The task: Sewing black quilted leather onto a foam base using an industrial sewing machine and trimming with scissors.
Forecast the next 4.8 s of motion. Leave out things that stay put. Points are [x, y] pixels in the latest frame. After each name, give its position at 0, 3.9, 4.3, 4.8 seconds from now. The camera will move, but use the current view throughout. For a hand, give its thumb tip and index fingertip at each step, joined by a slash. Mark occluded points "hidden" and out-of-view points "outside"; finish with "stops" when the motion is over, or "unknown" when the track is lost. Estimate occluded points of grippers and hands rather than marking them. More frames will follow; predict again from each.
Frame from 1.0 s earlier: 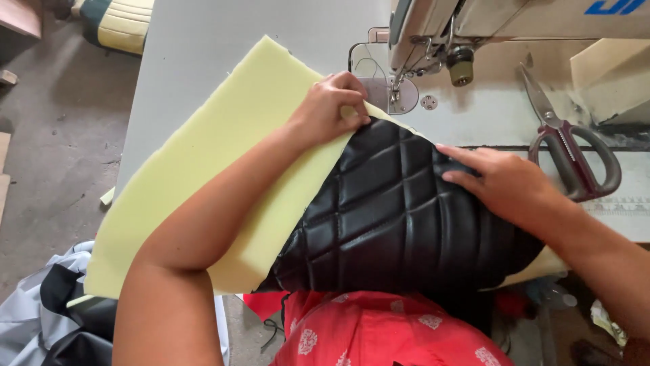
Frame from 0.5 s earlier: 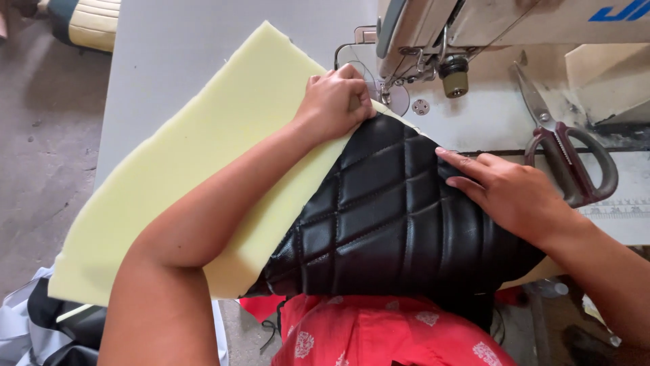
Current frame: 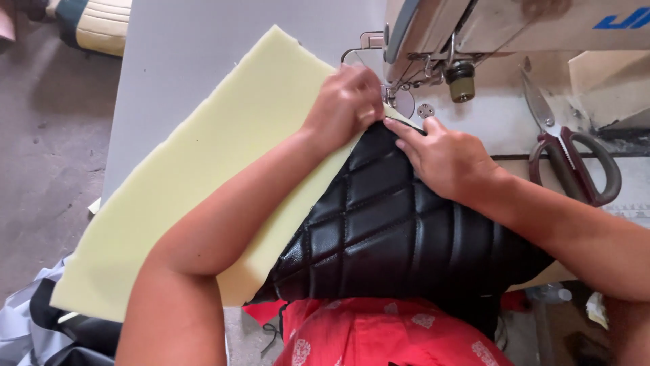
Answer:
black quilted leather on yellow foam panel: [320, 203] [332, 193] [336, 183] [334, 186]
large scissors with maroon and gray handles: [559, 140] [559, 140] [554, 136] [619, 152]
left hand: [382, 109]/[379, 111] [382, 112]/[376, 119] [381, 186]/[390, 133] [385, 212]/[390, 134]

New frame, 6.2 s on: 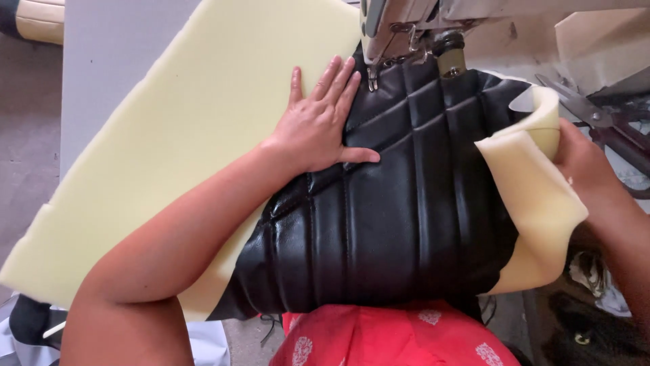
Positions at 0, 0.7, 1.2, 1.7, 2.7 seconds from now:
black quilted leather on yellow foam panel: [320, 163] [321, 141] [321, 121] [316, 103] [306, 69]
left hand: [380, 159]/[358, 72] [382, 171]/[358, 75] [381, 200]/[359, 100] [375, 159]/[356, 62] [390, 215]/[366, 115]
right hand: [522, 162]/[531, 123] [508, 89]/[535, 81] [543, 44]/[554, 31] unknown

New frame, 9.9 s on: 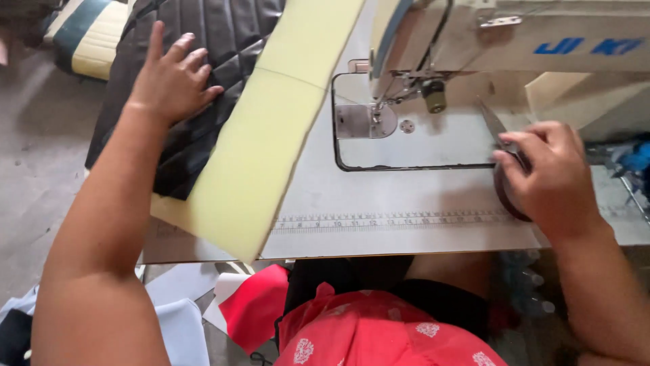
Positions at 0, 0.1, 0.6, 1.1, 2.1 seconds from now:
large scissors with maroon and gray handles: [510, 153] [508, 153] [531, 160] stops
thin black sewing thread: [300, 79] [302, 84] [303, 80] [305, 83] [325, 77]
left hand: [222, 92]/[208, 68] [258, 73]/[255, 74] [387, 116]/[366, 105] [380, 110]/[366, 107] [110, 305]/[105, 319]
right hand: [499, 153]/[505, 136] [493, 133]/[494, 121] [434, 146]/[435, 146] [438, 153]/[436, 154] [419, 180]/[430, 185]

